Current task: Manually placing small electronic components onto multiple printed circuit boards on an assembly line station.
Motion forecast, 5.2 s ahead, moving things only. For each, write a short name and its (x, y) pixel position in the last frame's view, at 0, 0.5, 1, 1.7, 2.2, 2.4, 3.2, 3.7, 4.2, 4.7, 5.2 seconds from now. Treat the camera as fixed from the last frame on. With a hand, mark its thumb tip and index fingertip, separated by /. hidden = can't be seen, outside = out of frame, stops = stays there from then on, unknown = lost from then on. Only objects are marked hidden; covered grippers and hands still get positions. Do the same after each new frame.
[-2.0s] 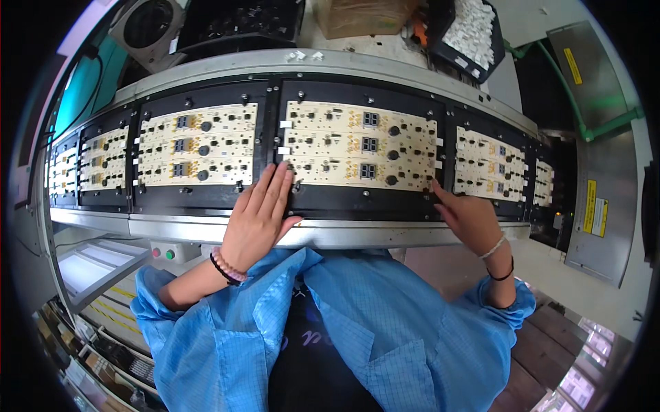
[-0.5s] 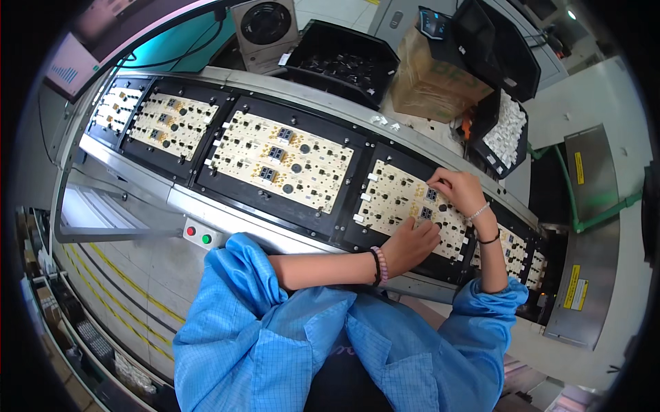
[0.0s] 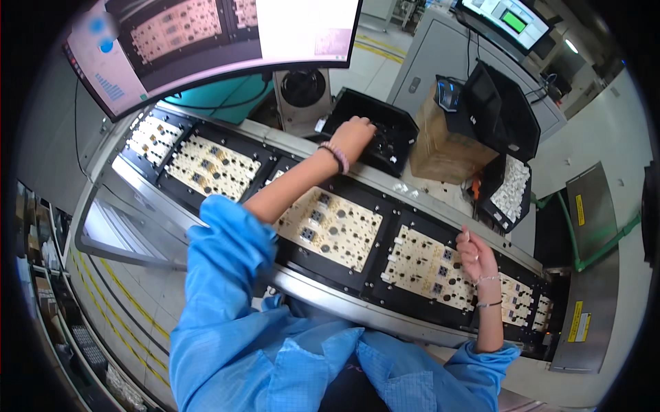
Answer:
small white connector: (466, 234) (440, 244) (391, 218) (394, 222) (397, 226) (410, 228) stops
small white connector: hidden hidden hidden hidden hidden hidden (447, 213) (433, 224) (417, 236) (409, 245) (411, 252)
left hand: (364, 136)/(372, 129) (352, 136)/(353, 131) (349, 135)/(351, 131) (349, 159)/(356, 155) (318, 176)/(321, 171) (320, 183)/(321, 180) (354, 130)/(357, 126) (350, 133)/(351, 130) (340, 172)/(347, 169) (333, 185)/(338, 179) (334, 190)/(340, 183)
right hand: (474, 231)/(464, 226) (446, 237)/(435, 242) (392, 227)/(397, 220) (393, 230)/(397, 224) (404, 234)/(403, 227) (423, 217)/(416, 218) (454, 206)/(445, 205) (456, 212)/(444, 214) (418, 238)/(415, 232) (409, 249)/(414, 241) (411, 254)/(414, 249)

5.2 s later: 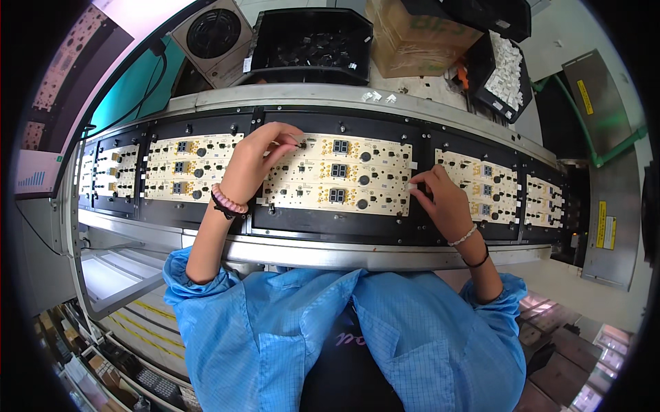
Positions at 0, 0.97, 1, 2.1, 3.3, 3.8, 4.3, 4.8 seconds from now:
small white connector: (412, 186) (434, 193) stops
small white connector: hidden hidden hidden hidden (471, 209) (481, 195) (468, 211) (470, 213)
small black component: (301, 144) (316, 152) (317, 152) (404, 151) stops
small black component: hidden hidden hidden hidden (358, 199) (368, 195) (399, 192) (399, 192)
left hand: (293, 148)/(296, 136) (308, 166)/(314, 152) (309, 167)/(315, 153) (322, 61)/(321, 56) (340, 193)/(342, 187) (348, 196)/(352, 189) (335, 168)/(339, 163) (339, 175)/(344, 170)
right hand: (414, 190)/(415, 183) (434, 184)/(429, 177) (434, 185)/(429, 178) (467, 185)/(462, 178) (461, 190)/(448, 190) (467, 191)/(457, 179) (454, 213)/(456, 206) (459, 215)/(460, 210)

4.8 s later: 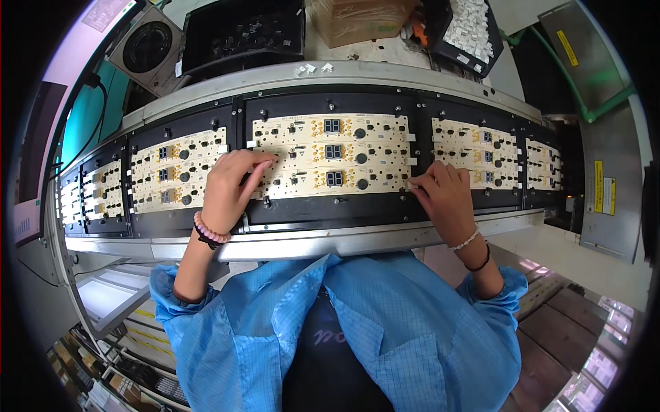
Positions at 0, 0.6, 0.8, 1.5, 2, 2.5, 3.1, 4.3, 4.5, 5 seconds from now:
left hand: (264, 166)/(269, 159) (267, 165)/(263, 135) (268, 177)/(258, 138) (283, 211)/(269, 161) (290, 234)/(276, 185) (365, 233)/(361, 182) (359, 221)/(364, 178) (238, 68)/(234, 63) (264, 67)/(253, 53) (255, 52)/(253, 52)
right hand: (417, 189)/(417, 182) (436, 184)/(432, 177) (435, 159)/(419, 136) (440, 181)/(421, 159) (437, 200)/(421, 182) (385, 175)/(358, 153) (393, 111)/(375, 115) (456, 24)/(462, 22) (466, 30)/(470, 29) (475, 21)/(473, 27)

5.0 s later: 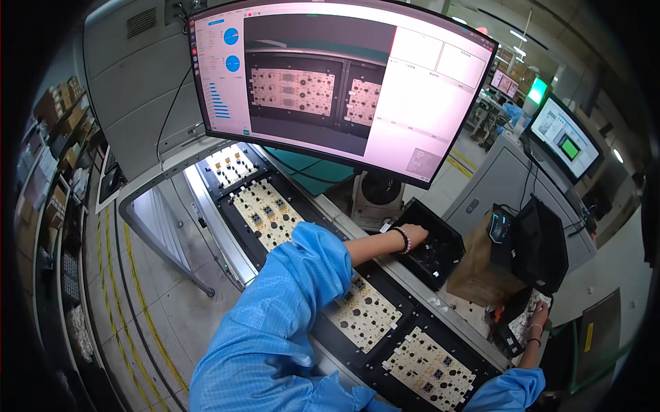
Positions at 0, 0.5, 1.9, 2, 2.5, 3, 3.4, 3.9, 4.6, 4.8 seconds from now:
handful of white connectors: hidden (541, 305) (430, 318) (427, 320) (424, 327) (423, 329) (408, 335) (421, 333) (439, 330) (438, 333)
small white connector: hidden hidden (424, 299) (420, 299) (419, 309) (419, 308) (396, 317) (399, 319) stops
small black component: hidden hidden (354, 223) (354, 222) (356, 250) (359, 254) (354, 229) (362, 221) (355, 267) (360, 260)
left hand: (421, 240)/(418, 238) (425, 230)/(422, 237) (361, 204)/(367, 209) (361, 204)/(368, 208) (356, 252)/(356, 247) (359, 254)/(358, 251) (354, 223)/(368, 219) (353, 216)/(362, 217) (352, 266)/(355, 263) (351, 266)/(357, 263)
right hand: (541, 299)/(537, 303) (549, 299)/(546, 295) (439, 305)/(428, 310) (435, 307)/(423, 307) (433, 316)/(420, 311) (428, 315)/(419, 311) (396, 328)/(402, 325) (396, 327)/(401, 325) (445, 318)/(436, 311) (441, 317)/(433, 307)

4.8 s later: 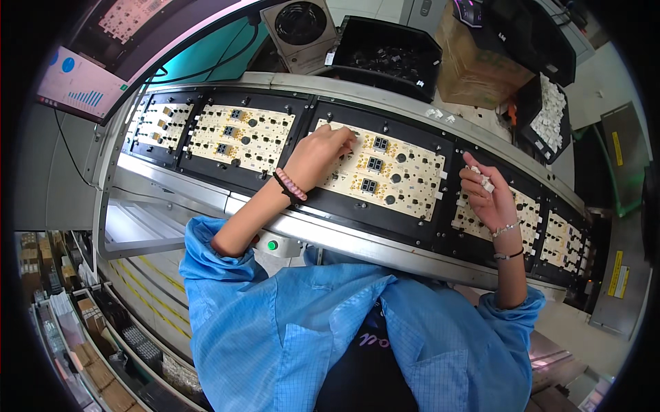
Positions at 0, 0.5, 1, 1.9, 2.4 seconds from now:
handful of white connectors: (486, 183) (485, 184) (478, 204) hidden hidden
small white connector: (475, 170) (474, 166) (467, 175) (438, 214) (444, 218)
small black component: (353, 137) (357, 135) (366, 132) stops
small black component: hidden hidden (316, 134) (341, 132) (359, 172)
left hand: (346, 148)/(350, 141) (344, 152)/(355, 142) (318, 114)/(331, 110) (331, 130)/(342, 123) (352, 169)/(355, 163)
right hand: (481, 163)/(467, 153) (480, 159)/(457, 146) (477, 175)/(463, 168) (435, 217)/(443, 211) (457, 203)/(461, 200)

